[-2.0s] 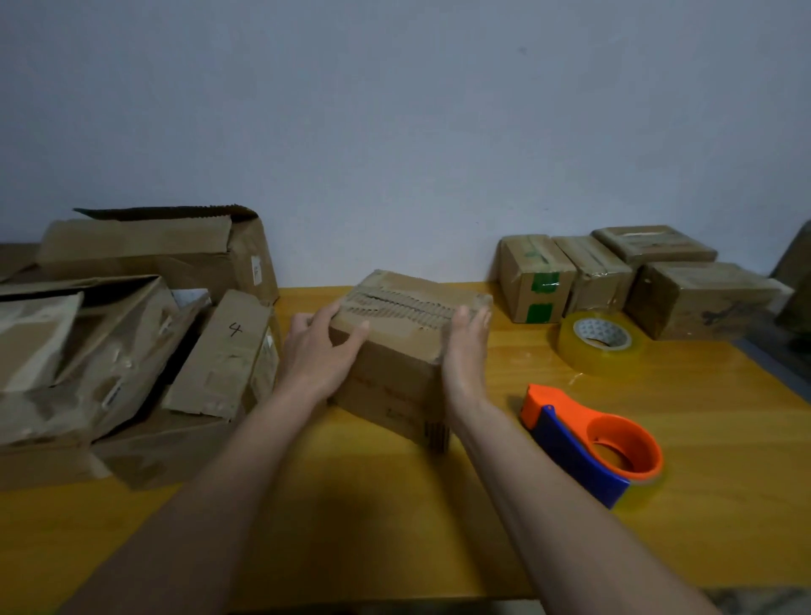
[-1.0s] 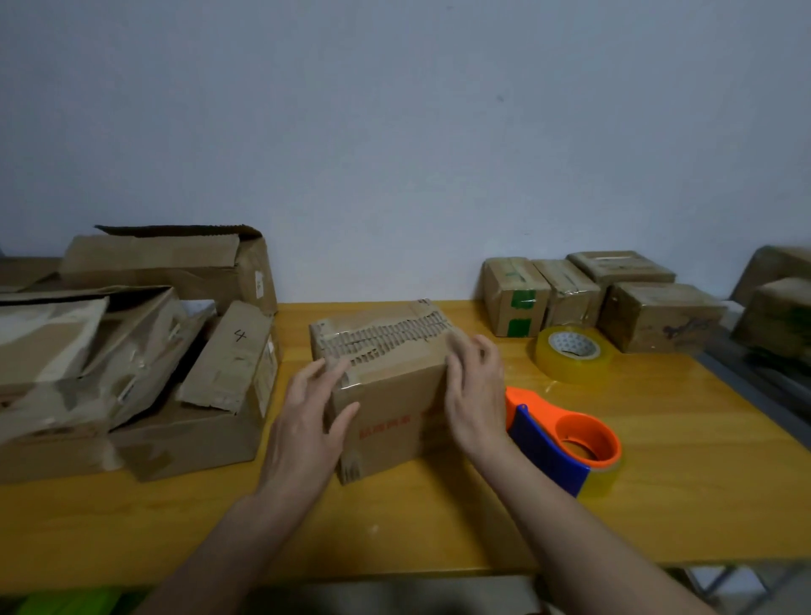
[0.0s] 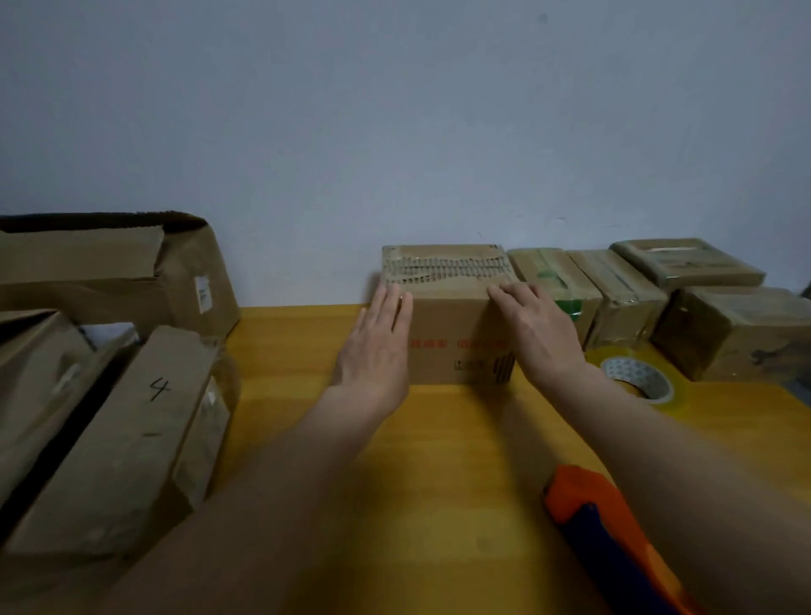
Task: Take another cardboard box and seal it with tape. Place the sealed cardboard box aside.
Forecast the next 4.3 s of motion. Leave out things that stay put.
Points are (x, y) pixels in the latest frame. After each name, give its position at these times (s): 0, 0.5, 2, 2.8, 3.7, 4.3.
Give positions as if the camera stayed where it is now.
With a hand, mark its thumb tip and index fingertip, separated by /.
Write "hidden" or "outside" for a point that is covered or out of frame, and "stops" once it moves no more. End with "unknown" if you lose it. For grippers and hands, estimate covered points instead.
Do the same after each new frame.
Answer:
cardboard box with red print and torn top: (447, 313) (450, 293) (456, 300) stops
flat cardboard box marked 3-4: (133, 450) (133, 450) (331, 577) (423, 585) outside outside
orange and blue tape dispenser: (615, 545) (615, 545) (615, 545) (628, 520) (466, 479) (437, 500)
left hand: (395, 352)/(400, 279) (404, 341)/(403, 287) outside/(297, 512) outside/(430, 513) (275, 469)/(340, 462) (314, 467)/(312, 474)
right hand: (509, 332)/(497, 283) (504, 318)/(493, 263) outside/(384, 517) (614, 576)/(655, 571) (523, 534)/(501, 515) (386, 511)/(451, 494)

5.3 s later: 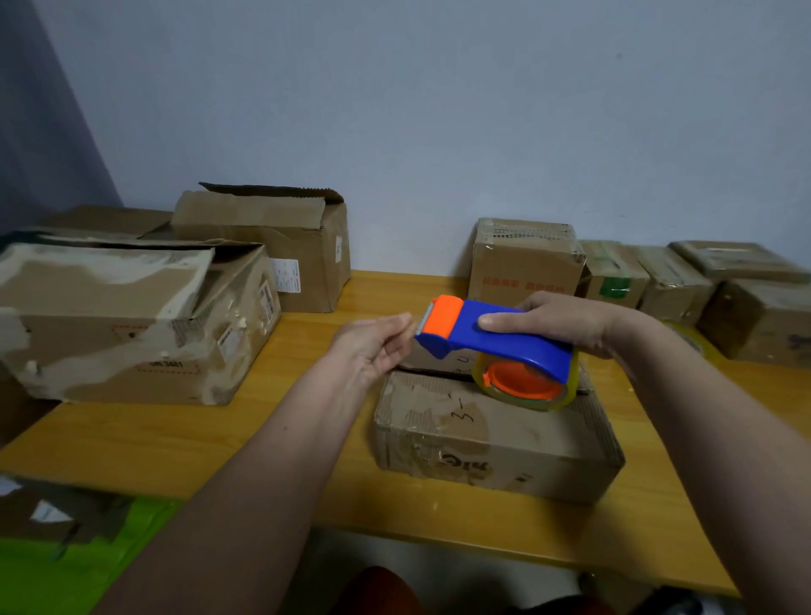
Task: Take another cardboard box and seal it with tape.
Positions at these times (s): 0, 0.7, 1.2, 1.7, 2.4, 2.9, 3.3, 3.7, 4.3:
flat cardboard box marked 3-4: (494, 429) (494, 429) (494, 429) (495, 426) (514, 421) (510, 412) (498, 402) (432, 368) (422, 362)
orange and blue tape dispenser: (501, 350) (510, 366) (508, 371) (512, 371) (592, 380) (698, 382) (690, 395) (583, 403) (605, 429)
left hand: (411, 323)/(407, 322) (366, 356)/(364, 362) (369, 392)/(354, 374) (462, 439)/(412, 344) (501, 463)/(459, 346) (516, 455)/(484, 355) (615, 467)/(543, 360) (506, 440)/(492, 346) (475, 430)/(472, 344)
right hand: (478, 321)/(499, 349) (468, 338)/(507, 344) (468, 342)/(508, 350) (466, 340)/(510, 349) (530, 353)/(550, 346) (650, 353)/(686, 371) (651, 365)/(675, 382) (565, 379)/(574, 407) (590, 404)/(603, 436)

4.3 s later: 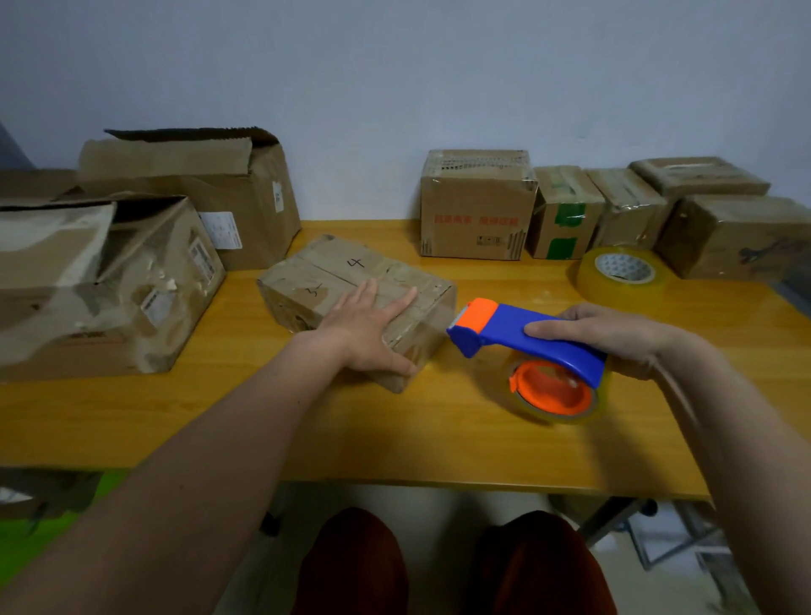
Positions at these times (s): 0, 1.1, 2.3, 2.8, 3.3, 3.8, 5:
flat cardboard box marked 3-4: (357, 307) (325, 321) (345, 326) (343, 341) (337, 343) (342, 337) (419, 307)
orange and blue tape dispenser: (532, 355) (531, 302) (554, 345) (554, 345) (554, 345) (554, 345) (557, 332)
left hand: (420, 370)/(415, 284) (429, 385)/(423, 285) (443, 394)/(430, 304) (386, 370)/(353, 301) (332, 329)/(286, 295) (473, 388)/(415, 319) (465, 274)/(481, 266)
right hand: (521, 332)/(540, 363) (517, 293)/(554, 294) (462, 300)/(449, 308) (393, 336)/(403, 317) (396, 339)/(391, 318) (443, 303)/(450, 290) (585, 365)/(568, 354)

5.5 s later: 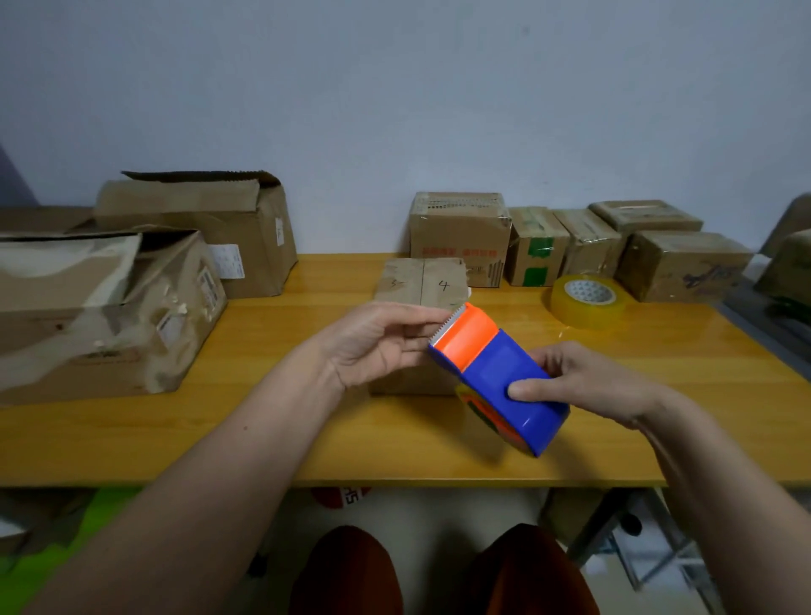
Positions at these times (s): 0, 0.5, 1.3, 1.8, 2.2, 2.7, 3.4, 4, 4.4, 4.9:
flat cardboard box marked 3-4: (418, 317) (418, 317) (418, 317) (418, 317) (418, 317) (417, 316) (427, 314) (426, 314) (416, 312) (391, 333)
orange and blue tape dispenser: (501, 378) (476, 387) (513, 379) (512, 338) (505, 340) (511, 342) (560, 347) (564, 346) (530, 333) (544, 352)
left hand: (438, 323)/(455, 322) (408, 342)/(426, 345) (340, 341)/(345, 340) (348, 335)/(365, 347) (351, 339)/(352, 367) (403, 383)/(408, 318) (423, 383)/(448, 322) (443, 391)/(463, 322) (442, 380)/(446, 315) (452, 362)/(438, 308)
right hand: (507, 391)/(496, 391) (484, 400)/(475, 390) (500, 376)/(516, 379) (479, 333)/(508, 331) (477, 334)/(502, 335) (493, 341)/(515, 339) (538, 344)/(558, 341) (541, 336)/(561, 341) (493, 333)/(531, 307) (522, 351)/(546, 350)

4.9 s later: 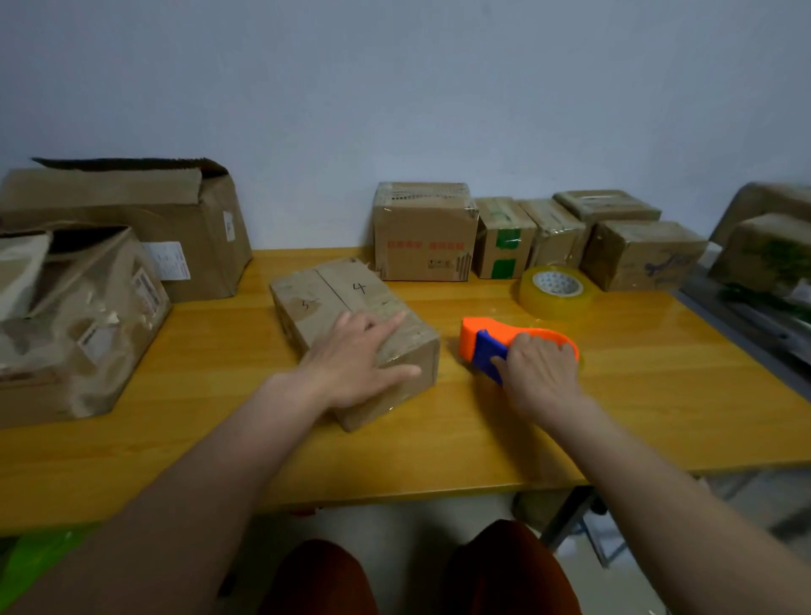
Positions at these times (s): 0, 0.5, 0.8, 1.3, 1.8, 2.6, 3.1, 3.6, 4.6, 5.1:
flat cardboard box marked 3-4: (355, 339) (350, 337) (345, 334) (318, 334) (325, 338) (321, 341) (339, 424) (363, 422) (379, 367) (391, 336)
left hand: (422, 366)/(405, 308) (352, 447)/(369, 320) (347, 410)/(370, 325) (372, 394)/(369, 310) (419, 382)/(391, 305) (381, 390)/(361, 299) (383, 309)/(389, 282) (389, 308)/(377, 304) (306, 331)/(289, 327) (367, 338)/(345, 302)
right hand: (494, 349)/(518, 346) (415, 317)/(409, 312) (439, 306)/(411, 327) (425, 307)/(413, 324) (420, 290)/(384, 297) (411, 375)/(422, 309) (391, 324)/(399, 300) (399, 297)/(396, 305) (411, 331)/(426, 303) (469, 337)/(472, 324)

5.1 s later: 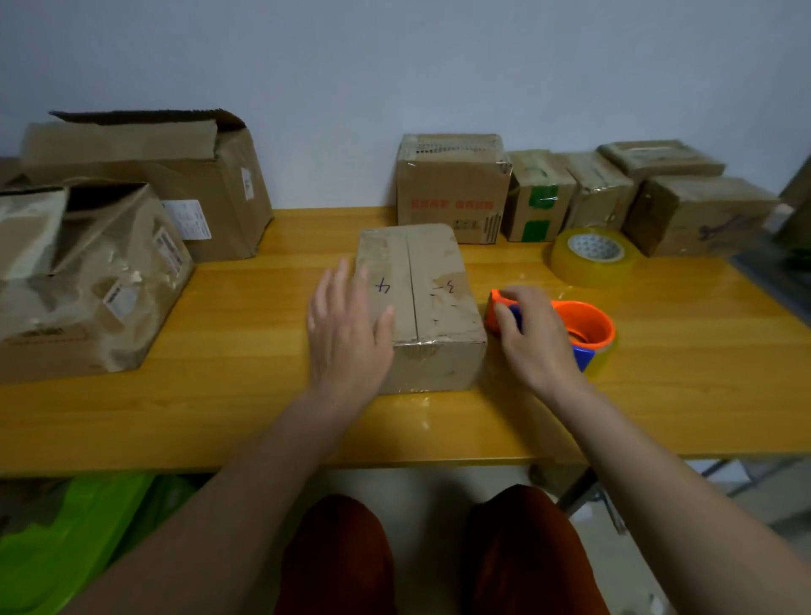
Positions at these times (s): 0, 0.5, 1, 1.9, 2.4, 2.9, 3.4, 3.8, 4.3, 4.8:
flat cardboard box marked 3-4: (417, 307) (417, 307) (417, 307) (417, 307) (417, 307) (417, 307) (417, 307) (409, 295) stops
orange and blue tape dispenser: (558, 330) (557, 306) (553, 326) (525, 364) (484, 343) (487, 314) (465, 315) (465, 313) (540, 317) (548, 312)
left hand: (387, 303)/(364, 264) (458, 329)/(441, 280) (493, 273)/(505, 270) (375, 298)/(380, 293) (328, 308)/(336, 309) (328, 304)/(336, 312) (338, 318)/(349, 337) (354, 369)/(364, 297) (352, 370)/(366, 301) (417, 371)/(437, 298)
right hand: (496, 304)/(500, 291) (566, 340)/(589, 342) (584, 370)/(567, 350) (514, 368)/(521, 366) (460, 346)/(493, 338) (441, 301)/(497, 305) (405, 298)/(468, 296) (407, 299)/(470, 298) (503, 305)/(551, 313) (523, 304)/(556, 306)

